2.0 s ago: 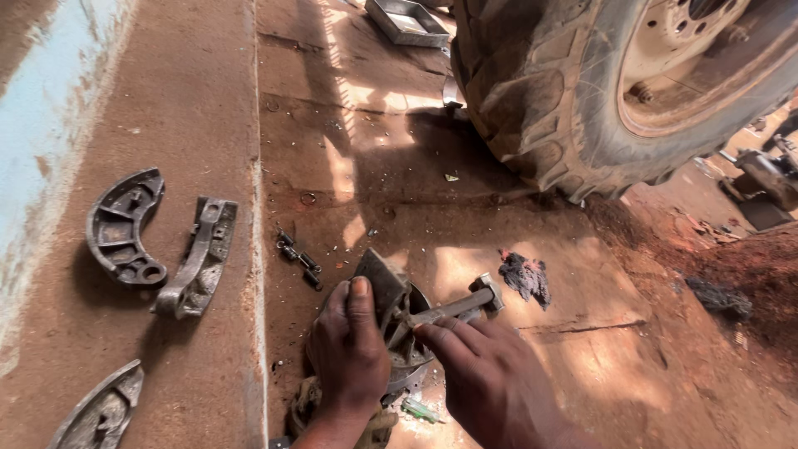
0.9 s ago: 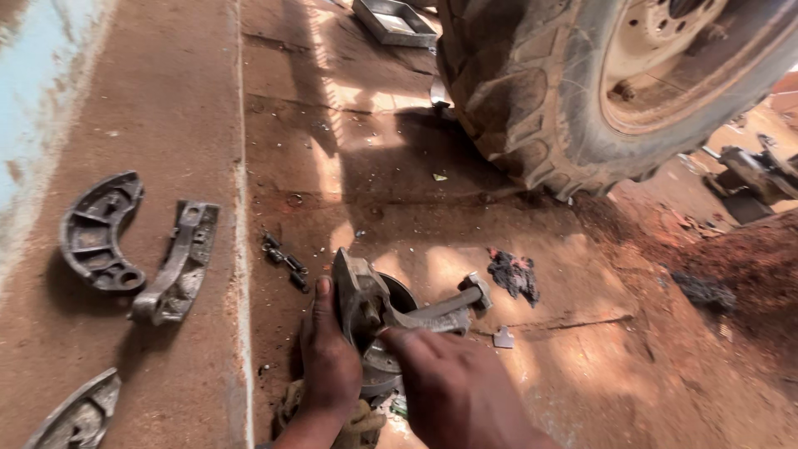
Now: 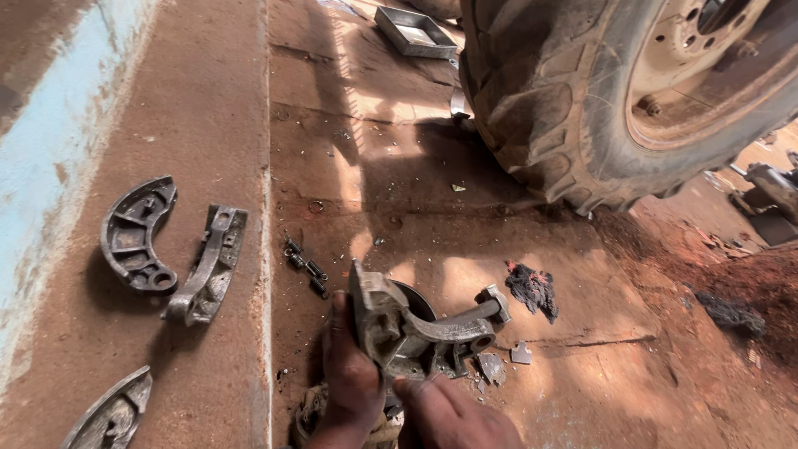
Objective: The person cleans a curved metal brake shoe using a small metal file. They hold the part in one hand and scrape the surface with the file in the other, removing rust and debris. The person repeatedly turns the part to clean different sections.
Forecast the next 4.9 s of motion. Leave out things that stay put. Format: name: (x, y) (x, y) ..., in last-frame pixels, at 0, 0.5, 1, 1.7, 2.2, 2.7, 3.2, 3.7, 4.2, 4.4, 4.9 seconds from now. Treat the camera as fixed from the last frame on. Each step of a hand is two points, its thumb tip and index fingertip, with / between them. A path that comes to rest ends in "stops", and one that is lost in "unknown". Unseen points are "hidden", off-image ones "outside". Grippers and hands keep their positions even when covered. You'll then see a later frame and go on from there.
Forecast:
curved metal brake shoe: (405, 334) (410, 337) (400, 323) (395, 318) (410, 325) (403, 333) (399, 328) (405, 318) (421, 327) (409, 329) (429, 360)
small flat metal file: (391, 380) (394, 377) (412, 345) (415, 347) (421, 352) (449, 359) (452, 334) (435, 360) (445, 363) (430, 364) (446, 353)
left hand: (372, 315)/(352, 287) (390, 328)/(343, 298) (352, 302)/(374, 310) (361, 294)/(376, 303) (372, 295)/(396, 325) (317, 287)/(378, 277) (308, 293)/(362, 281) (349, 279)/(390, 288) (413, 287)/(421, 292) (382, 277)/(418, 279) (412, 294)/(445, 304)
right hand: (400, 392)/(396, 374) (411, 395)/(406, 381) (426, 374)/(423, 356) (432, 368)/(420, 356) (439, 369)/(440, 368) (473, 363)/(450, 354) (476, 361)/(464, 350) (434, 365)/(429, 354) (460, 374)/(442, 359) (458, 370)/(437, 366) (452, 353)/(447, 358)

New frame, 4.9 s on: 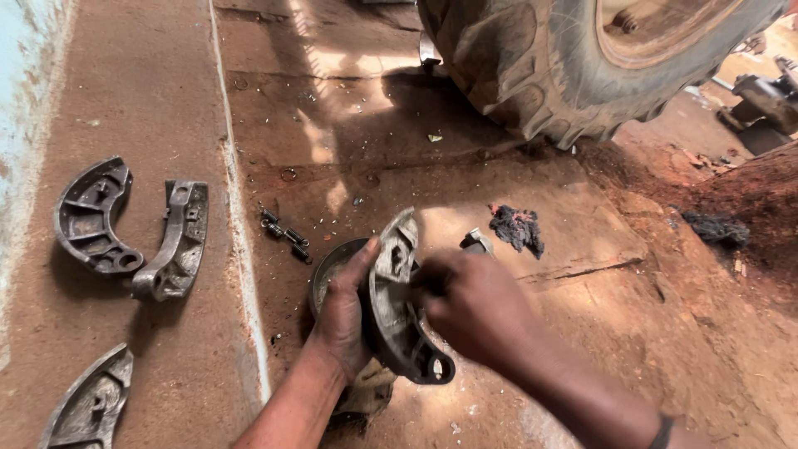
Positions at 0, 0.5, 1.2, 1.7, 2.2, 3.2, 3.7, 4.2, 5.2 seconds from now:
curved metal brake shoe: (395, 303) (390, 299) (380, 300) (383, 288) (382, 281) (357, 248) stops
small flat metal file: (411, 294) (402, 304) (395, 315) (393, 320) (389, 321) (394, 310) (388, 309) (384, 310) (392, 300)
left hand: (371, 243)/(407, 251) (363, 253)/(399, 254) (349, 250)/(394, 261) (360, 258)/(372, 248) (369, 262)/(369, 250) (354, 260)/(343, 254) (361, 262)/(345, 256) (362, 262)/(344, 258) (353, 260)/(342, 257)
right hand: (416, 293)/(414, 299) (420, 300)/(427, 304) (418, 309)/(408, 306) (424, 324)/(389, 327) (420, 326)/(390, 322) (420, 333)/(402, 317) (412, 319)/(386, 312) (418, 334)/(409, 327) (431, 311)/(403, 299)

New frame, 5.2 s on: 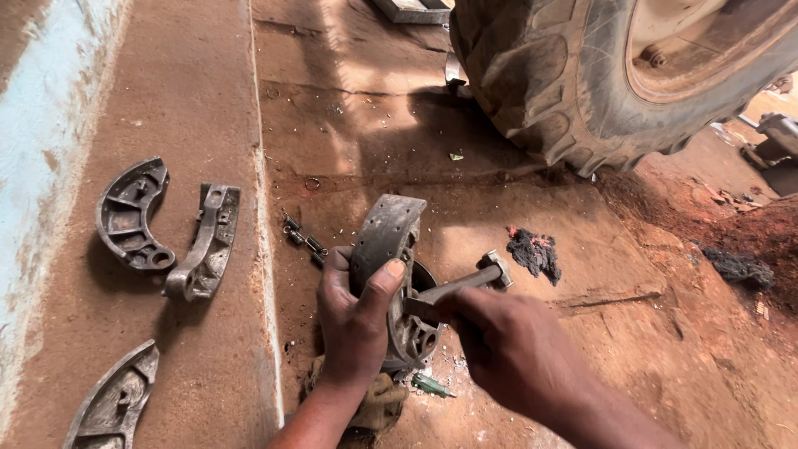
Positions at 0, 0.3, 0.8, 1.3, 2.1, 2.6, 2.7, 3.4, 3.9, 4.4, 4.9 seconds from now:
curved metal brake shoe: (389, 258) (390, 260) (393, 271) (385, 283) (388, 263) (387, 267) (382, 276) (383, 275) (362, 288) stops
small flat metal file: (424, 311) (420, 318) (419, 318) (411, 352) (418, 350) (419, 344) (420, 350) (418, 346) (416, 345) (424, 343) (414, 347)
left hand: (392, 268)/(377, 264) (391, 272)/(378, 261) (381, 269)/(377, 259) (364, 256)/(374, 242) (389, 268)/(374, 262) (378, 270)/(371, 255) (367, 271)/(361, 252) (365, 278)/(358, 261) (319, 244)/(360, 224) (315, 247)/(363, 237) (317, 249)/(369, 241)
right hand: (463, 325)/(434, 311) (447, 324)/(420, 322) (452, 325)/(433, 318) (440, 365)/(423, 362) (433, 358)/(405, 354) (443, 359)/(421, 351) (446, 364)/(435, 366) (450, 359)/(436, 358) (433, 372)/(427, 357) (450, 355)/(442, 348) (437, 369)/(415, 350)

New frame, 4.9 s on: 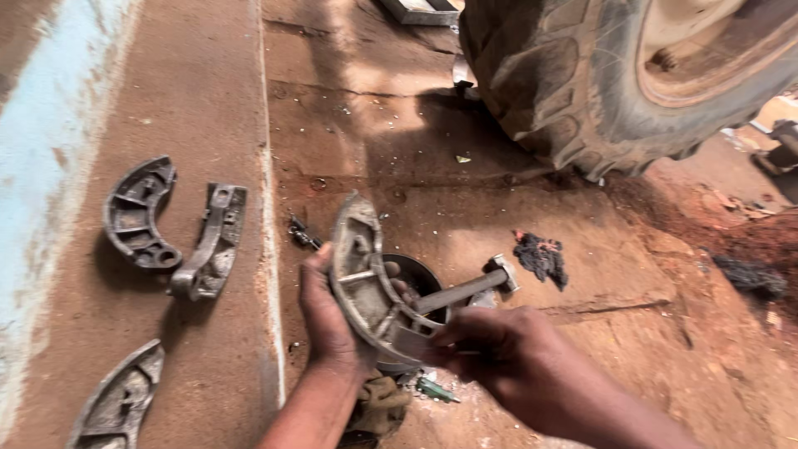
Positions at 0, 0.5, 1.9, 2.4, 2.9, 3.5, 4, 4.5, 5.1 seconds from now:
curved metal brake shoe: (368, 293) (375, 295) (428, 330) (461, 339) (443, 334) (475, 340) (459, 331) (467, 325) (453, 307)
small flat metal file: (418, 347) (441, 330) (456, 316) (470, 323) (464, 319) (498, 309) (493, 306) (500, 299) (491, 286)
left hand: (322, 248)/(373, 241) (334, 247)/(375, 246) (395, 272)/(448, 288) (419, 303)/(438, 293) (419, 304)/(462, 303) (451, 324)/(469, 308) (433, 315)/(424, 301) (450, 318)/(460, 320) (451, 304)/(449, 307)
right hand: (440, 370)/(418, 350) (461, 336)/(450, 324) (485, 324)/(458, 323) (509, 358)/(489, 335) (505, 361)/(478, 320) (506, 337)/(490, 309) (501, 329)/(491, 308) (504, 314)/(495, 288) (486, 300)/(479, 283)

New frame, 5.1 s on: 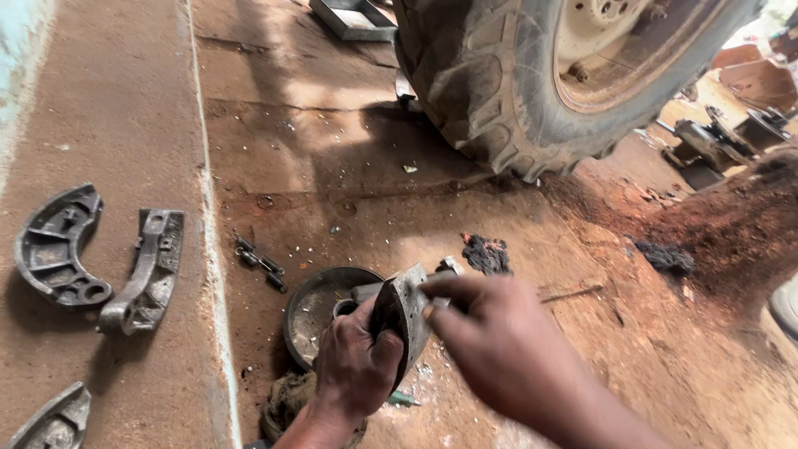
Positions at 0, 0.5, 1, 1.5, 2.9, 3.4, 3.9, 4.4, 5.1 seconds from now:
curved metal brake shoe: (401, 322) (412, 337) (401, 328) (402, 329) (388, 316) (378, 334) (369, 325) (379, 322) (379, 337)
small flat metal file: (431, 299) (426, 296) (417, 285) (426, 288) (413, 312) (406, 316) (390, 355) (392, 359) (401, 353)
left hand: (396, 321)/(401, 321) (423, 329)/(409, 335) (386, 313)/(404, 322) (404, 329)/(397, 319) (348, 301)/(405, 314) (347, 283)/(396, 284) (342, 281)/(369, 283) (377, 304)/(400, 304) (387, 312)/(407, 315)
right hand: (426, 314)/(421, 297) (418, 309)/(419, 293) (422, 304)/(416, 280) (430, 307)/(429, 292) (416, 336)/(403, 304) (434, 347)/(416, 326) (423, 369)/(381, 359) (413, 366)/(386, 368) (433, 361)/(400, 360)

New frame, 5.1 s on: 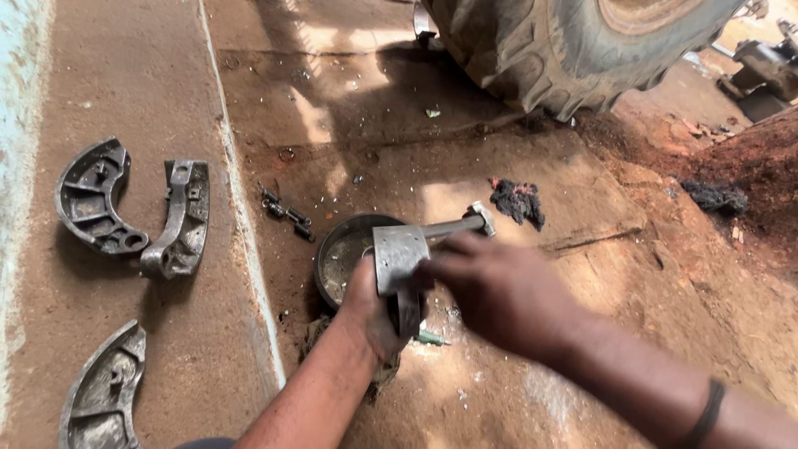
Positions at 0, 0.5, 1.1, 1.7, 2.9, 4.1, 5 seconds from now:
curved metal brake shoe: (400, 268) (379, 268) (371, 269) (403, 270) (394, 234) (398, 240) (381, 231)
small flat metal file: (421, 274) (397, 300) (425, 319) (434, 293) (430, 275) (425, 303) (434, 288)
left hand: (407, 245)/(426, 247) (365, 259)/(396, 250) (352, 267)/(378, 249) (384, 254)/(413, 251) (395, 230)/(377, 247) (414, 225)/(411, 244) (383, 208)/(386, 227)
right hand: (453, 281)/(421, 281) (421, 312)/(412, 310) (418, 310)/(416, 299) (452, 296)/(431, 288) (454, 292)/(435, 280) (438, 309)/(438, 305) (453, 295)/(452, 285)

